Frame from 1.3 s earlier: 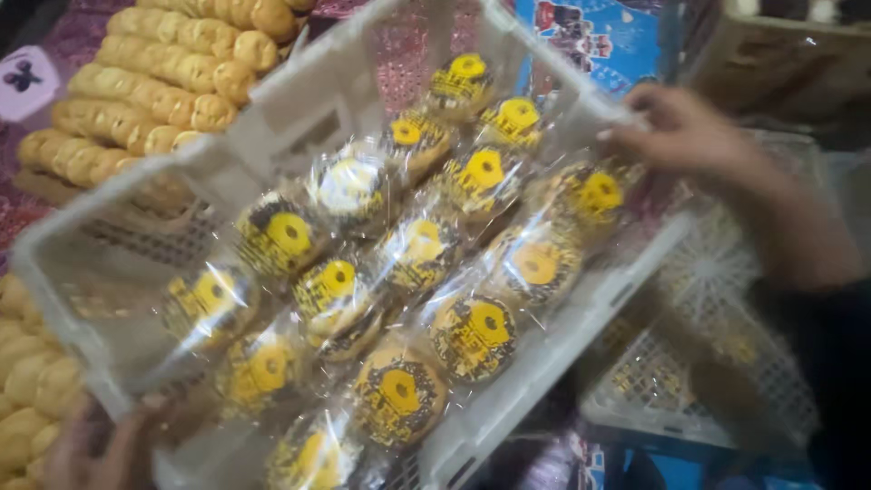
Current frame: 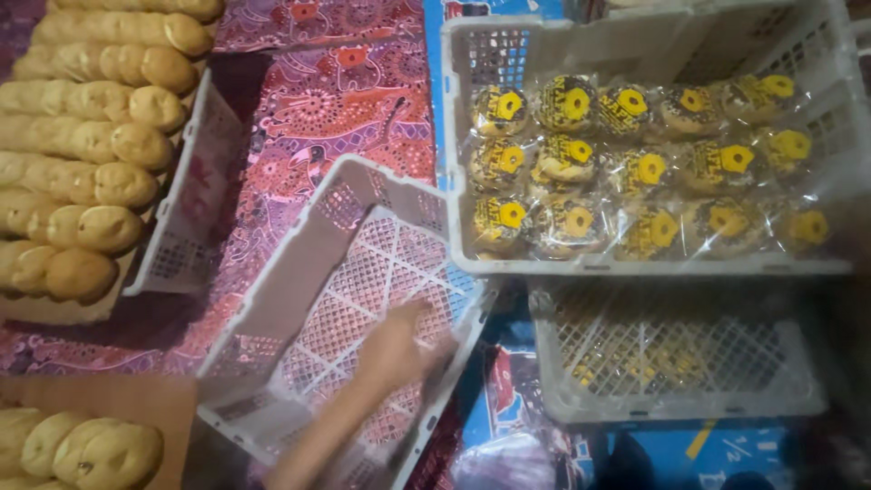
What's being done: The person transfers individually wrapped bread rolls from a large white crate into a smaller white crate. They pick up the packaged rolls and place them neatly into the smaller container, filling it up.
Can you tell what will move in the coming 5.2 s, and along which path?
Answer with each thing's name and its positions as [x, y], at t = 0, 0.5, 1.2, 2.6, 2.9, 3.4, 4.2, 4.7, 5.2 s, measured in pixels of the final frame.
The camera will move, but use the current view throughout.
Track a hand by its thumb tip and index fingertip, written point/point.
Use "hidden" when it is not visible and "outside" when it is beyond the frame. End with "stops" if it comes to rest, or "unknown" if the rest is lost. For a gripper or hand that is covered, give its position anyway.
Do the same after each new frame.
small empty white crate: [351, 327] [345, 342] [368, 379] [388, 319] [370, 337] [355, 405] [355, 405] [351, 428] [352, 421]
bundle of clear plastic bags: [506, 463] [506, 463] [506, 463] [506, 463] [503, 464] [502, 486] outside outside outside
left hand: [449, 334]/[425, 300] [420, 429]/[430, 390] [443, 451]/[448, 409] [428, 281]/[420, 250] [472, 407]/[448, 350] outside outside outside outside
right hand: [723, 259]/[761, 203] [628, 291]/[631, 237] [660, 274]/[645, 255] [602, 459]/[604, 436] [541, 486]/[566, 442] outside/[540, 455] outside outside outside

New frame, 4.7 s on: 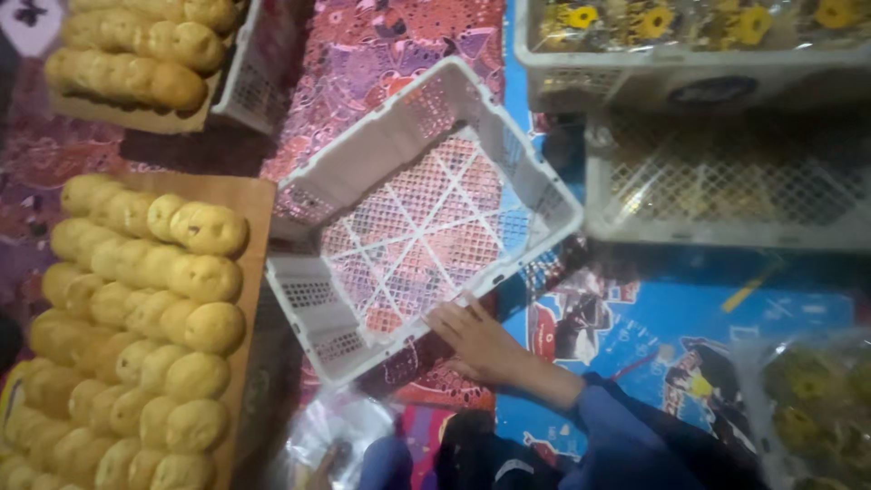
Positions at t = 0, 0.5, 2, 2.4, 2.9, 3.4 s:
small empty white crate: [419, 229] [419, 227] [537, 156] [608, 203] [638, 207] [652, 187]
bundle of clear plastic bags: [338, 436] [349, 415] hidden hidden hidden hidden
left hand: [389, 408]/[341, 369] [363, 389]/[302, 353] [613, 328]/[621, 298] [752, 340]/[731, 303] [602, 305]/[615, 285] [646, 307]/[661, 302]
right hand: [444, 368]/[430, 324] [450, 309]/[463, 303] [713, 422]/[716, 402] outside outside outside

